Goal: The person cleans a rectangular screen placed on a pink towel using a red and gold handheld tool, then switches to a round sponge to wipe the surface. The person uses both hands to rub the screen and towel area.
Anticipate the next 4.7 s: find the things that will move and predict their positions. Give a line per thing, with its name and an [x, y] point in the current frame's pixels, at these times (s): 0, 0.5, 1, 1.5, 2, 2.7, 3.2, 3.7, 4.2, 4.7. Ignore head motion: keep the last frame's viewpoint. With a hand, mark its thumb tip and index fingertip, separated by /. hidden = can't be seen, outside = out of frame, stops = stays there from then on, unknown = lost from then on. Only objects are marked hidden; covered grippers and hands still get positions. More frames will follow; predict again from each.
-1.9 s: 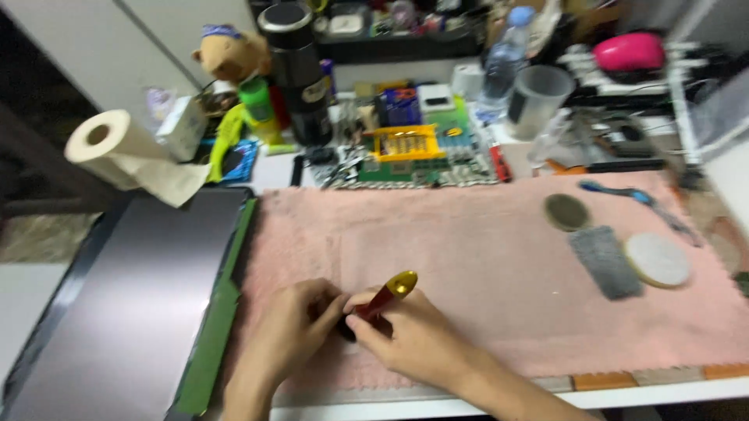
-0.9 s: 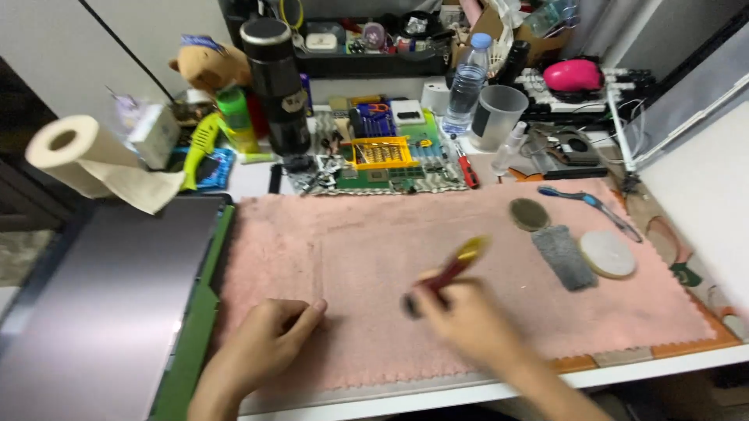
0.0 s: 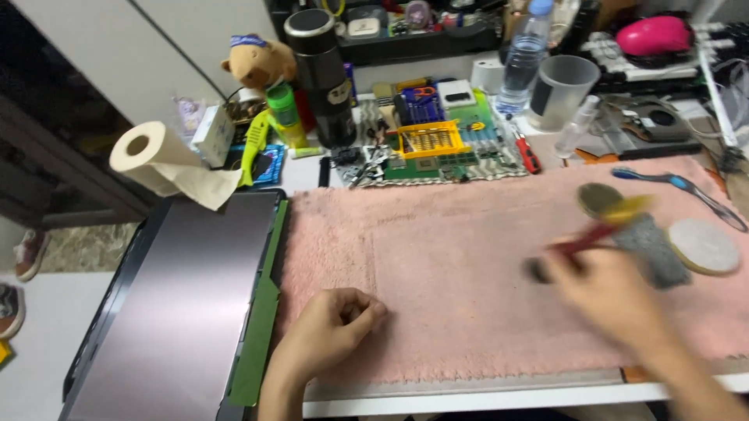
red and gold brush: [585, 240] [397, 271] [608, 216] [551, 214] [395, 241] [458, 198] [573, 156] [733, 206] [688, 204] [692, 206]
clear rectangular screen film: [480, 287] [481, 286] [485, 281] [471, 281] [474, 278] [478, 284] [479, 281] [486, 272] [522, 248] [506, 278]
left hand: [383, 307]/[385, 322] [362, 281]/[364, 312] [363, 272]/[383, 269] [355, 260]/[380, 258] [328, 238]/[379, 258] [342, 244]/[381, 255] [382, 281]/[382, 261] [379, 272]/[387, 242] [361, 268]/[373, 235] [368, 274]/[376, 240]
right hand: [542, 255]/[550, 279] [385, 281]/[384, 292] [575, 232]/[581, 248] [525, 227]/[524, 240] [386, 248]/[393, 267] [436, 217]/[433, 232] [536, 181]/[528, 197] [719, 226]/[741, 213] [690, 209]/[677, 205] [660, 240]/[638, 220]

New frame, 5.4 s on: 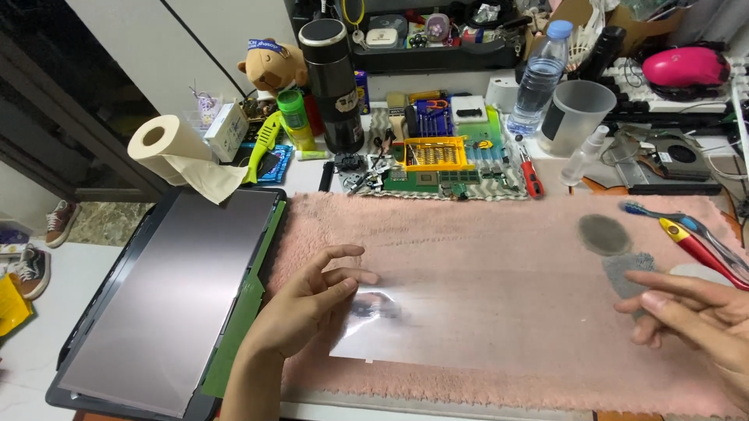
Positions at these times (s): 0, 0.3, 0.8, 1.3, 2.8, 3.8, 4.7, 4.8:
clear rectangular screen film: [491, 316] [483, 310] [486, 308] [485, 303] [471, 304] [454, 304] [470, 305] [468, 306]
gray rectangular cloth: [633, 283] [638, 291] [635, 291] [701, 292] [661, 288] stops
olive round sponge: [604, 234] [604, 234] [604, 234] [604, 234] [498, 269] [361, 247] [368, 249] [367, 251]
left hand: [352, 283]/[367, 255] [348, 281]/[363, 254] [350, 285]/[363, 257] [361, 293]/[371, 269] [358, 272]/[366, 270] [364, 288]/[337, 219] stops
right hand: [654, 298]/[630, 273] [643, 281]/[647, 252] [636, 282]/[654, 244] [706, 271]/[716, 237] [492, 294]/[513, 294] [361, 269]/[348, 251] [360, 275]/[349, 249] [360, 276]/[349, 249]

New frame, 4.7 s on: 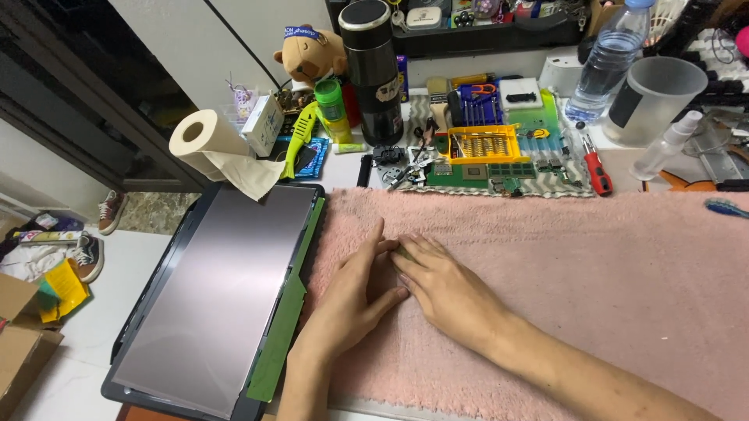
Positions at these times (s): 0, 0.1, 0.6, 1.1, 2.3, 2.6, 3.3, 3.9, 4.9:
olive round sponge: [410, 254] [408, 256] [406, 257] hidden [417, 376] [439, 399] [425, 249] [429, 264] [474, 336]
left hand: [403, 293]/[383, 222] [404, 293]/[383, 222] [406, 293]/[394, 232] [414, 273]/[405, 241] [411, 272]/[410, 253] [405, 282]/[405, 250] [410, 296]/[408, 254] [411, 294]/[407, 255] [414, 290]/[419, 250]
right hand: [400, 281]/[388, 252] [400, 282]/[388, 253] [408, 288]/[393, 259] [410, 297]/[396, 274] [417, 414]/[394, 385] outside/[411, 373] [419, 273]/[406, 255] [423, 292]/[409, 271] [471, 365]/[445, 330]

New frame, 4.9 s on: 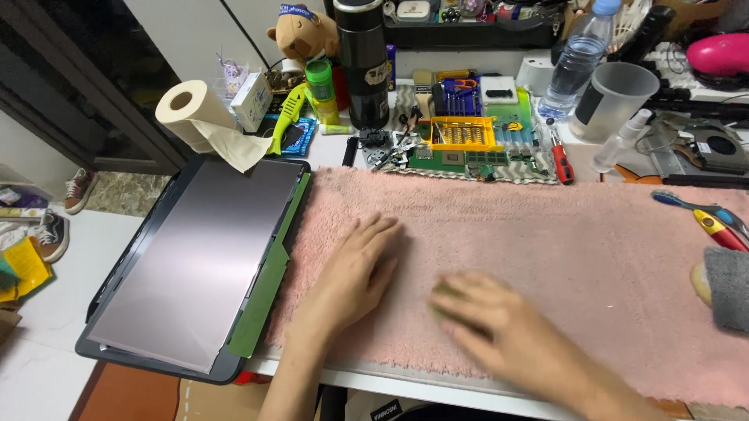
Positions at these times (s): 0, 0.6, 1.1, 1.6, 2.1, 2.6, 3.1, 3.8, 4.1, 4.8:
olive round sponge: [449, 301] [437, 231] [452, 305] [470, 267] [465, 240] [485, 332] [495, 233] [507, 306] [513, 336] [522, 236]
left hand: [396, 260]/[403, 224] [415, 271]/[417, 238] [419, 267]/[417, 235] [423, 266]/[428, 240] [435, 273]/[433, 241] [435, 275]/[434, 243] [451, 283]/[453, 251] [459, 292]/[454, 254] [458, 292]/[456, 256] [492, 316]/[489, 276]
right hand: [445, 327]/[423, 297] [430, 250]/[417, 236] [446, 333]/[426, 304] [460, 284]/[447, 255] [460, 259]/[441, 239] [483, 362]/[461, 337] [481, 250]/[474, 219] [499, 333]/[484, 304] [507, 365]/[490, 339] [505, 248]/[500, 224]

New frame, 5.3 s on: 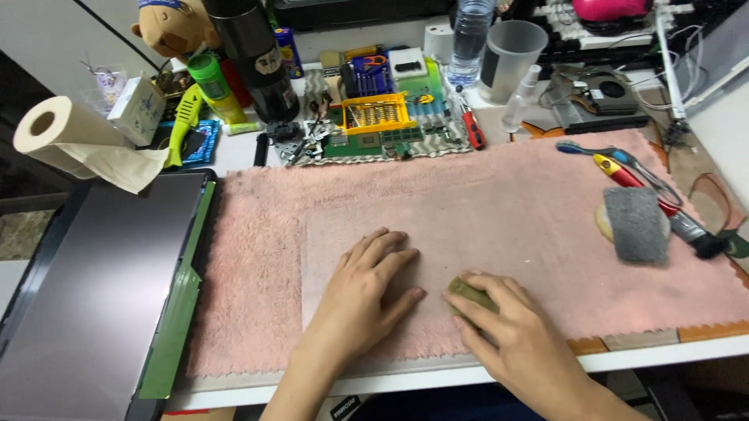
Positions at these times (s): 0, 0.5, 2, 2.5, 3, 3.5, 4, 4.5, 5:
clear rectangular screen film: [421, 269] [421, 270] [420, 264] [418, 272] [422, 271] [404, 266] [406, 270] [427, 253] [424, 259]
olive round sponge: [469, 296] [471, 194] [501, 207] [530, 287] [448, 273] [305, 312] [410, 295] [555, 271] [320, 286]
left hand: [422, 293]/[415, 254] [422, 292]/[415, 254] [421, 290]/[414, 250] [419, 294]/[411, 253] [322, 255]/[327, 245] [307, 260]/[306, 233] [311, 260]/[309, 231] [314, 266]/[315, 233] [311, 336]/[298, 235]
right hand: [455, 320]/[443, 296] [456, 207]/[449, 183] [485, 218]/[481, 195] [519, 308]/[509, 277] [440, 296]/[427, 264] [296, 348]/[279, 325] [399, 321]/[384, 303] [540, 287]/[530, 261] [311, 323]/[292, 294]

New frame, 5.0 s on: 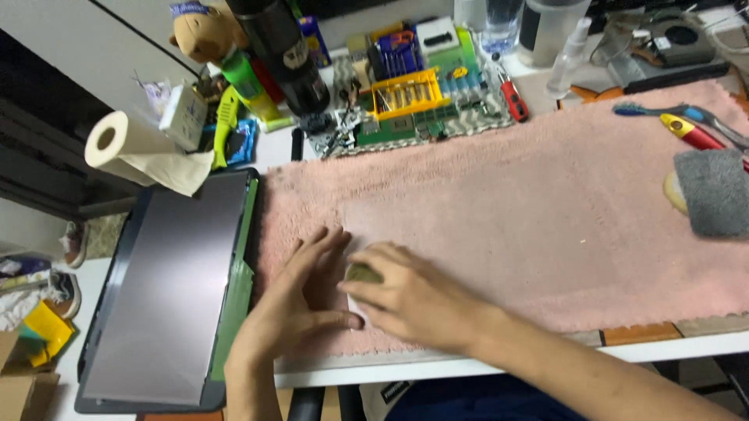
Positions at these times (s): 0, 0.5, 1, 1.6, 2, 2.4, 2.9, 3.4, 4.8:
clear rectangular screen film: [468, 246] [464, 251] [459, 253] [455, 265] [460, 256] [470, 258] [467, 257] [466, 255] [461, 249]
olive round sponge: [365, 277] [520, 243] [520, 244] [359, 265] [450, 242] [586, 221] [376, 246] [444, 231] [384, 215]
left hand: [360, 325]/[340, 228] [362, 329]/[344, 236] [367, 311]/[347, 233] [364, 328]/[338, 225] [367, 321]/[343, 230] [370, 318]/[344, 228] [376, 303]/[349, 211] [375, 307]/[350, 213] [376, 304]/[359, 262]
right hand: [358, 313]/[339, 286] [512, 275]/[490, 255] [508, 268]/[494, 242] [354, 295]/[339, 282] [448, 274]/[427, 254] [580, 244]/[558, 224] [378, 282]/[351, 253] [446, 263]/[422, 247] [380, 239]/[362, 224]

